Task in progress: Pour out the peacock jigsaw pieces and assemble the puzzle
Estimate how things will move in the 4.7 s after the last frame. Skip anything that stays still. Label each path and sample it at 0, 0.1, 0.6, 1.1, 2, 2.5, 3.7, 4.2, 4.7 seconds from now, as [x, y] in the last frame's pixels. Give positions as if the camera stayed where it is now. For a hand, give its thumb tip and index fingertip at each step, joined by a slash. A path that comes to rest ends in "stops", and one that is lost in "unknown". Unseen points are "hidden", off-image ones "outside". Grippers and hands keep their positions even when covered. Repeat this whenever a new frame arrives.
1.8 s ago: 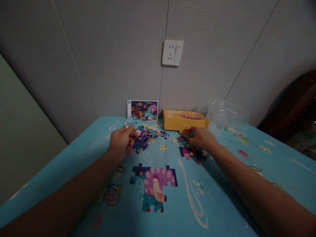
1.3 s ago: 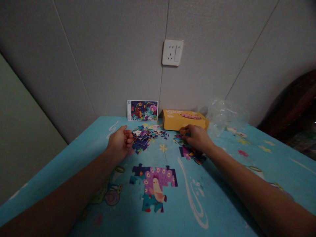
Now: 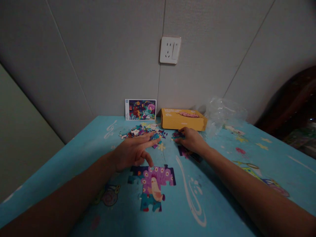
teal and green jigsaw piece: [178, 136] [178, 136] [166, 143] [161, 147] stops
navy patterned jigsaw piece: hidden hidden hidden hidden [197, 155] [196, 151] [168, 141] [172, 137] [172, 139]
left hand: [149, 137]/[159, 133] [149, 138]/[155, 129] [154, 151]/[164, 148] [152, 147]/[159, 139] [153, 154]/[162, 144] [152, 150]/[164, 139] [149, 150]/[163, 145] [151, 152]/[164, 147] [153, 154]/[165, 150]
right hand: [176, 139]/[180, 132] [177, 139]/[180, 131] [166, 137]/[167, 135] [175, 141]/[180, 138] [174, 133]/[182, 140] [181, 145]/[186, 145] [168, 136]/[171, 137] [174, 133]/[178, 134] [176, 143]/[182, 139]

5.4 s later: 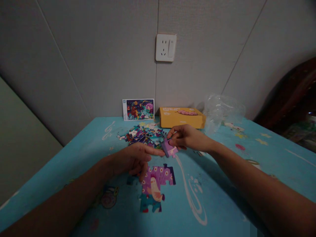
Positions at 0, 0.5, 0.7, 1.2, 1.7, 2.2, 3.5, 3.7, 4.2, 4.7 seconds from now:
magenta and navy jigsaw piece: [170, 148] [180, 133] [178, 138] [178, 138] hidden hidden hidden hidden hidden hidden
teal, white and dark jigsaw piece: [202, 153] [202, 153] [202, 153] [199, 149] [180, 139] [178, 134] hidden hidden hidden hidden
left hand: [151, 159]/[164, 154] [152, 158]/[165, 153] [153, 161]/[166, 155] [153, 161]/[166, 158] [135, 131]/[137, 128] [136, 132]/[141, 130] [153, 148]/[158, 149] [151, 144]/[159, 143] [145, 136]/[154, 132] [146, 137]/[154, 137]
right hand: [169, 145]/[168, 141] [183, 130]/[184, 132] [180, 136]/[184, 130] [192, 149]/[193, 143] [179, 132]/[178, 133] [180, 127]/[179, 129] [163, 148]/[162, 135] [161, 150]/[159, 136] [165, 137]/[168, 135] [162, 142]/[160, 135]

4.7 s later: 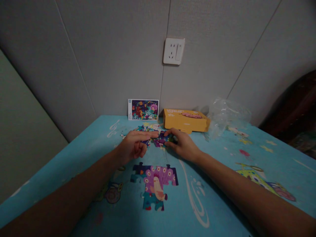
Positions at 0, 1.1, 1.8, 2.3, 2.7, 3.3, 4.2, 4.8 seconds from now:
purple patterned jigsaw piece: [162, 139] [164, 138] [175, 137] [175, 138] hidden hidden hidden hidden
jigsaw piece with white figure: hidden hidden [138, 135] [137, 134] [138, 134] [157, 140] [161, 140] [175, 137]
blue and pink jigsaw piece: hidden hidden hidden hidden hidden [164, 150] [163, 158] [162, 150]
blue jigsaw piece: hidden hidden hidden hidden hidden [158, 153] [156, 160] [155, 150]
left hand: [151, 138]/[159, 138] [157, 145]/[163, 142] [135, 129]/[133, 125] [143, 134]/[138, 128] [141, 130]/[138, 127] [161, 145]/[160, 139] [163, 152]/[159, 145] [158, 146]/[157, 139]
right hand: [165, 143]/[164, 137] [166, 135]/[164, 128] [180, 132]/[178, 131] [179, 128]/[178, 128] [169, 134]/[167, 134] [163, 140]/[162, 140] [165, 138]/[168, 136] [179, 132]/[179, 134]

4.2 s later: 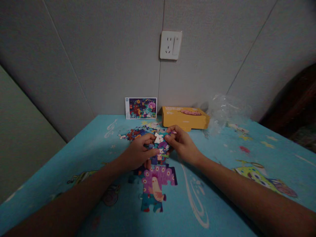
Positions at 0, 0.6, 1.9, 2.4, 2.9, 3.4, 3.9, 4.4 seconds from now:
jigsaw piece with white figure: [159, 138] [175, 134] [174, 136] [174, 136] hidden hidden hidden hidden
blue and pink jigsaw piece: [162, 157] [161, 149] [163, 144] [177, 130] hidden hidden hidden hidden
blue jigsaw piece: [155, 159] [154, 149] [154, 144] [157, 139] [162, 135] [176, 131] hidden hidden
navy and orange jigsaw piece: hidden hidden hidden hidden hidden [139, 138] [140, 138] [149, 150]
left hand: [162, 151]/[158, 144] [157, 144]/[155, 137] [158, 141]/[156, 134] [155, 140]/[154, 135] [153, 138]/[153, 137] [137, 129]/[133, 127] [144, 138]/[138, 133] [138, 130]/[140, 129]
right hand: [163, 136]/[166, 134] [178, 129]/[178, 131] [170, 128]/[169, 127] [180, 127]/[180, 127] [168, 134]/[165, 130] [182, 128]/[180, 127] [172, 130]/[170, 131] [154, 161]/[146, 149]

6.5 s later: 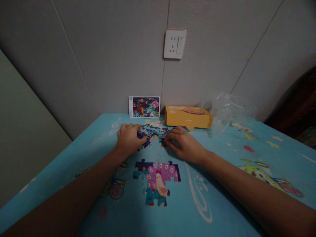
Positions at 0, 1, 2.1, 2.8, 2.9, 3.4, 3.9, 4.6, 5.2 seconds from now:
orange flower jigsaw piece: hidden [154, 128] [172, 130] [168, 131] [168, 131] hidden hidden hidden hidden
teal and yellow jigsaw piece: hidden hidden [145, 134] [163, 143] [165, 147] [164, 149] [169, 134] hidden hidden
dark blue jigsaw piece: hidden hidden hidden hidden [145, 135] [144, 135] [148, 130] [178, 126] [180, 128]
left hand: [146, 136]/[141, 126] [153, 137]/[152, 124] [148, 137]/[146, 128] [156, 142]/[155, 125] [151, 139]/[149, 124] [144, 139]/[146, 130] [150, 136]/[153, 122] [139, 129]/[140, 128] [152, 136]/[150, 139]
right hand: [168, 143]/[165, 145] [170, 136]/[168, 131] [176, 128]/[176, 127] [175, 128]/[174, 126] [175, 128]/[173, 128] [162, 156]/[158, 146] [172, 129]/[173, 126] [181, 125]/[181, 122] [167, 135]/[166, 132]

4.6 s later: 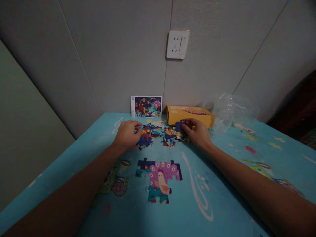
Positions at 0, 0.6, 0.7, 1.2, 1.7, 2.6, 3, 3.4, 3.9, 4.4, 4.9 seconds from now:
dark blue jigsaw piece: [145, 140] [148, 135] [158, 135] [177, 128] [176, 129] hidden hidden hidden hidden hidden hidden
dark blue patterned jigsaw piece: hidden hidden hidden [147, 138] [159, 137] [175, 127] [174, 127] hidden hidden hidden hidden
dark red jigsaw piece: hidden hidden hidden hidden hidden [143, 137] [143, 140] [153, 136] [180, 125] [178, 128] [177, 129]
left hand: [141, 129]/[142, 129] [155, 136]/[153, 139] [158, 139]/[159, 141] [150, 147]/[148, 133] [158, 139]/[154, 135] [151, 137]/[144, 132] [150, 147]/[143, 134] [155, 133]/[149, 132] [135, 124]/[136, 122] [147, 136]/[140, 128] [145, 134]/[143, 128]
right hand: [183, 126]/[183, 122] [169, 135]/[168, 133] [164, 141]/[162, 139] [184, 125]/[185, 130] [165, 142]/[163, 140] [182, 126]/[184, 130] [180, 126]/[182, 127] [171, 134]/[170, 132] [185, 123]/[183, 123] [182, 125]/[182, 123] [182, 125]/[183, 125]

